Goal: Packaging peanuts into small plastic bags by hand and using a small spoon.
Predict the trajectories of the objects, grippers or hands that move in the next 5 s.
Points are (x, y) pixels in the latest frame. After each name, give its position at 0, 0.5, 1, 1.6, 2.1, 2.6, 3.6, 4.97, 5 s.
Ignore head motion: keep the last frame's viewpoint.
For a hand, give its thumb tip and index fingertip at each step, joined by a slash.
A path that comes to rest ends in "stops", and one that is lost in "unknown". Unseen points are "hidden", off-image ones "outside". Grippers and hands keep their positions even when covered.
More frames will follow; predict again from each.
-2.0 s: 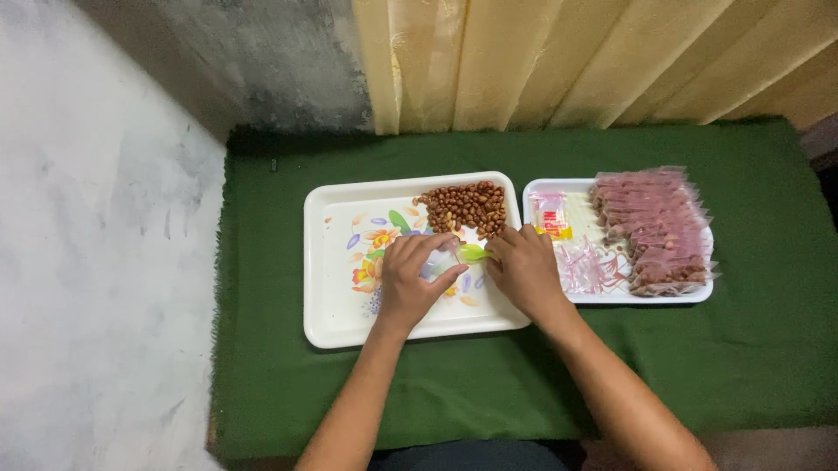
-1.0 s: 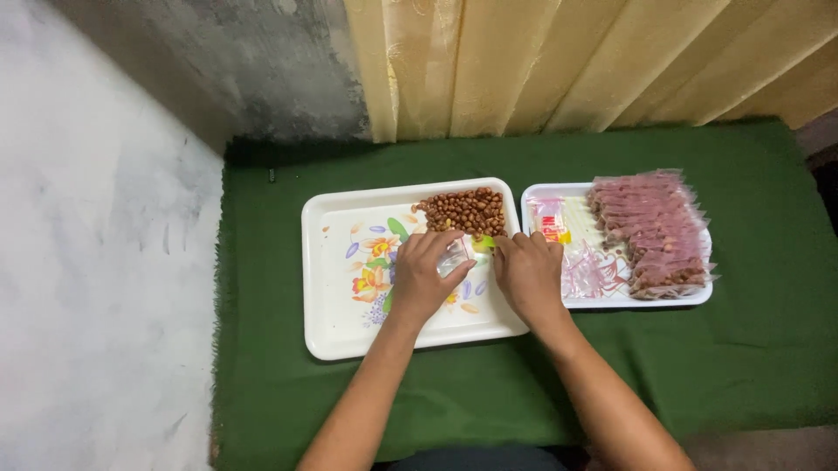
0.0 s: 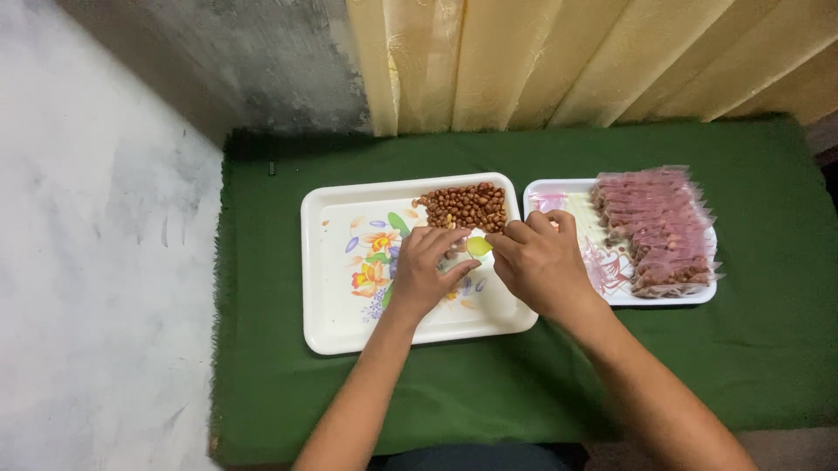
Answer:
small green plastic spoon: (482, 247) (502, 244) (484, 232) (480, 245) (497, 243) (483, 230) (487, 244) (511, 253) (511, 253)
small clear zip bag with peanuts: (452, 254) (431, 238) (437, 238) (448, 250) (422, 234) (432, 238) (450, 251) (424, 239) (424, 238)
left hand: (478, 265)/(473, 233) (457, 241)/(438, 216) (462, 245)/(443, 220) (472, 260)/(463, 227) (443, 234)/(427, 214) (458, 242)/(439, 218) (471, 263)/(464, 232) (445, 235)/(431, 216) (445, 236)/(431, 216)
right hand: (497, 248)/(494, 245) (519, 252)/(514, 250) (496, 237)/(492, 230) (498, 250)/(488, 242) (515, 252)/(511, 254) (496, 238)/(491, 233) (506, 258)/(497, 246) (527, 261)/(525, 259) (526, 258)/(524, 256)

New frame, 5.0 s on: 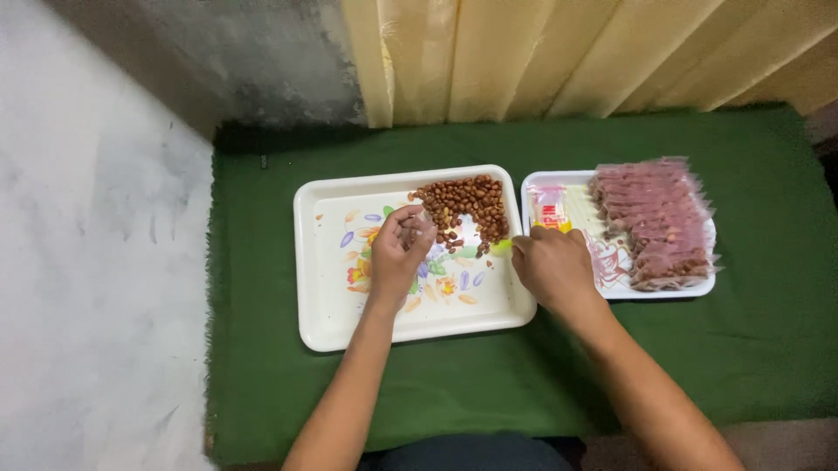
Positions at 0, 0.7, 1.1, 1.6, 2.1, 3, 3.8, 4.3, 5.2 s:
small green plastic spoon: (504, 246) (482, 242) (475, 232) (486, 235) (482, 232) (474, 242) (478, 223) (470, 234) (482, 230)
small clear zip bag with peanuts: (416, 233) (420, 236) (423, 237) (440, 243) (417, 241) (422, 235) (425, 239) (435, 244) (415, 236)
left hand: (438, 230)/(423, 209) (446, 239)/(428, 213) (448, 240)/(431, 211) (459, 255)/(452, 221) (438, 235)/(437, 217) (448, 240)/(430, 213) (451, 244)/(434, 216) (460, 254)/(450, 218) (440, 236)/(419, 209)
right hand: (520, 251)/(518, 249) (498, 250)/(492, 242) (487, 241)/(482, 233) (499, 245)/(493, 236) (500, 240)/(489, 233) (487, 252)/(481, 246) (490, 236)/(487, 226) (491, 242)/(479, 235) (499, 241)/(490, 227)

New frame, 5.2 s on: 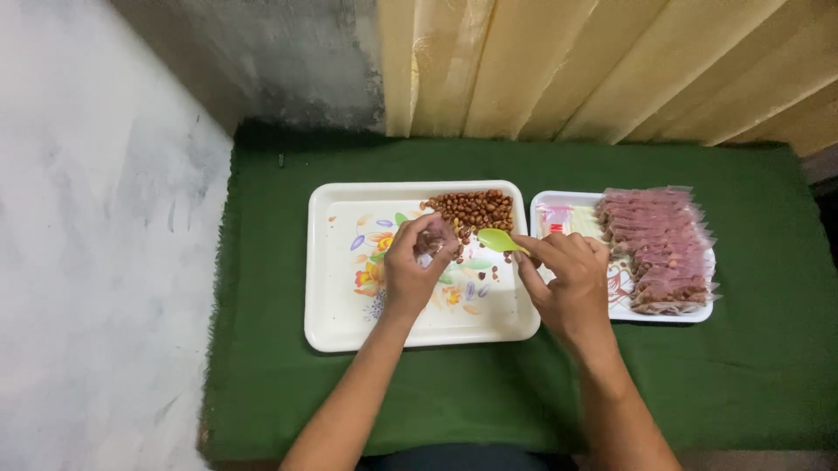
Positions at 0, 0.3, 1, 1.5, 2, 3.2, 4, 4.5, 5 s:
small green plastic spoon: (503, 241) (505, 240) (494, 253) (485, 252) (485, 256) (486, 230) (503, 239) (496, 242) (484, 247)
small clear zip bag with peanuts: (435, 241) (446, 245) (448, 248) (444, 246) (447, 250) (436, 243) (446, 248) (447, 251) (447, 255)
left hand: (460, 243)/(441, 215) (473, 258)/(461, 223) (469, 258)/(456, 212) (463, 255)/(449, 214) (467, 257)/(463, 228) (467, 255)/(448, 219) (471, 263)/(464, 223) (470, 264)/(465, 227) (475, 268)/(467, 230)
right hand: (519, 253)/(512, 238) (522, 251)/(514, 237) (510, 263)/(501, 253) (500, 264)/(492, 251) (499, 268)/(488, 254) (496, 240)/(493, 234) (518, 250)/(513, 243) (508, 254)/(503, 242) (499, 257)/(493, 249)

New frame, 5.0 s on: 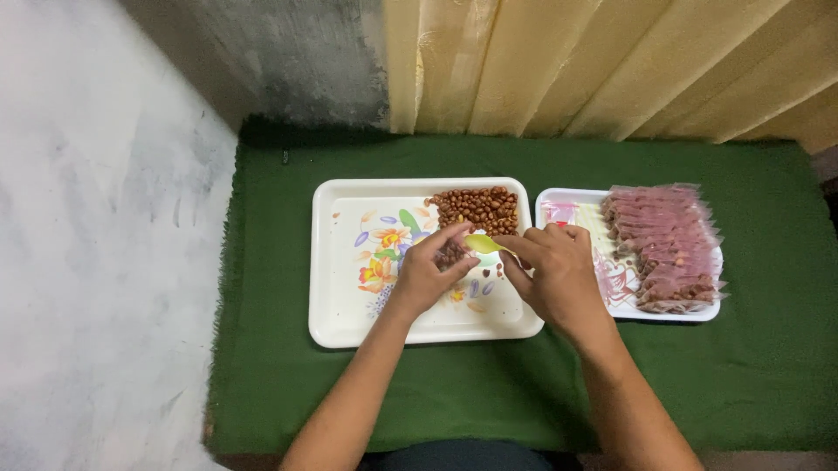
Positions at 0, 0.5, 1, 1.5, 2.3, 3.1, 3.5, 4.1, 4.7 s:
small green plastic spoon: (487, 245) (487, 255) (492, 266) (498, 270) (507, 278) stops
small clear zip bag with peanuts: (450, 253) (439, 242) (441, 241) (456, 251) (466, 260) (468, 264) (468, 268) (478, 271) (688, 285)
left hand: (478, 266)/(470, 227) (466, 248)/(449, 213) (466, 247)/(448, 210) (471, 265)/(471, 218) (479, 269)/(477, 245) (480, 273)/(477, 254) (473, 258)/(472, 251) (478, 260)/(478, 252) (539, 269)/(551, 255)
right hand: (502, 255)/(496, 247) (503, 264)/(495, 254) (499, 269)/(497, 260) (473, 257)/(474, 227) (477, 263)/(483, 229) (482, 261)/(484, 230) (479, 265)/(480, 234) (481, 270)/(480, 261) (680, 268)/(679, 258)

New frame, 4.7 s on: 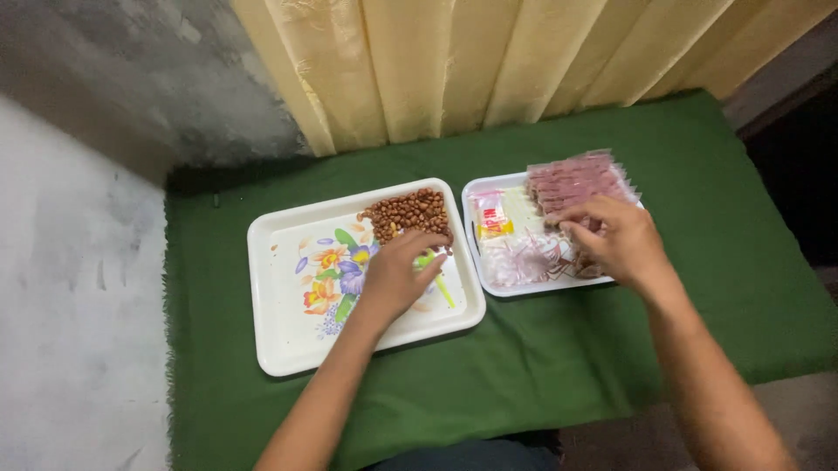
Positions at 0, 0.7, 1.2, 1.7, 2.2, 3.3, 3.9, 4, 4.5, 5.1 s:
small clear zip bag with peanuts: (576, 243) (564, 233) (559, 233) (557, 234) (562, 232) (561, 233) (564, 233) (563, 233) (565, 234) hidden
left hand: (443, 261)/(449, 245) (543, 269)/(543, 250) (551, 264)/(551, 241) (546, 262)/(546, 240) (554, 260)/(553, 234) (552, 260)/(553, 235) (553, 256)/(552, 234) (554, 256)/(552, 234) (554, 258)/(552, 237) (498, 252)/(496, 237)
right hand: (566, 230)/(563, 221) (555, 228)/(566, 212) (555, 221)/(559, 219) (558, 226)/(562, 220) (568, 228)/(572, 223) (565, 222)/(574, 221) (565, 224)/(574, 223) (565, 225)/(574, 223) (566, 224)/(574, 224) (528, 257)/(517, 246)

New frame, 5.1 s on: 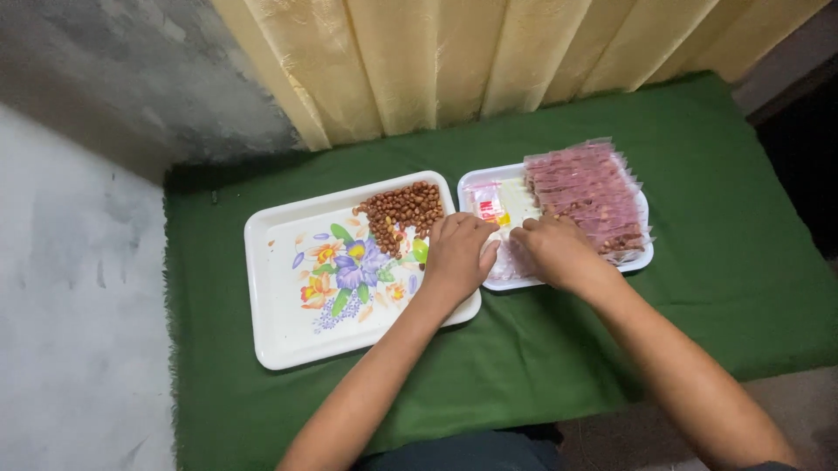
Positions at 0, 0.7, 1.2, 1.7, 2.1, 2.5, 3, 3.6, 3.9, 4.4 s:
small empty clear zip bag: hidden (503, 236) (488, 228) (425, 235) (392, 256) (385, 245) (396, 252) (393, 246) (390, 246) (388, 257)
left hand: (498, 245)/(497, 229) (487, 252)/(488, 237) (483, 245)/(475, 212) (419, 251)/(405, 207) (409, 272)/(395, 227) (398, 252)/(385, 218) (404, 260)/(402, 229) (381, 248)/(382, 220) (381, 251)/(378, 215) (399, 265)/(395, 234)
right hand: (531, 251)/(519, 239) (516, 242)/(505, 222) (507, 229)/(505, 217) (433, 238)/(441, 206) (408, 255)/(405, 225) (406, 251)/(408, 225) (394, 260)/(394, 256) (408, 250)/(410, 250) (405, 250)/(408, 255) (402, 257)/(403, 258)

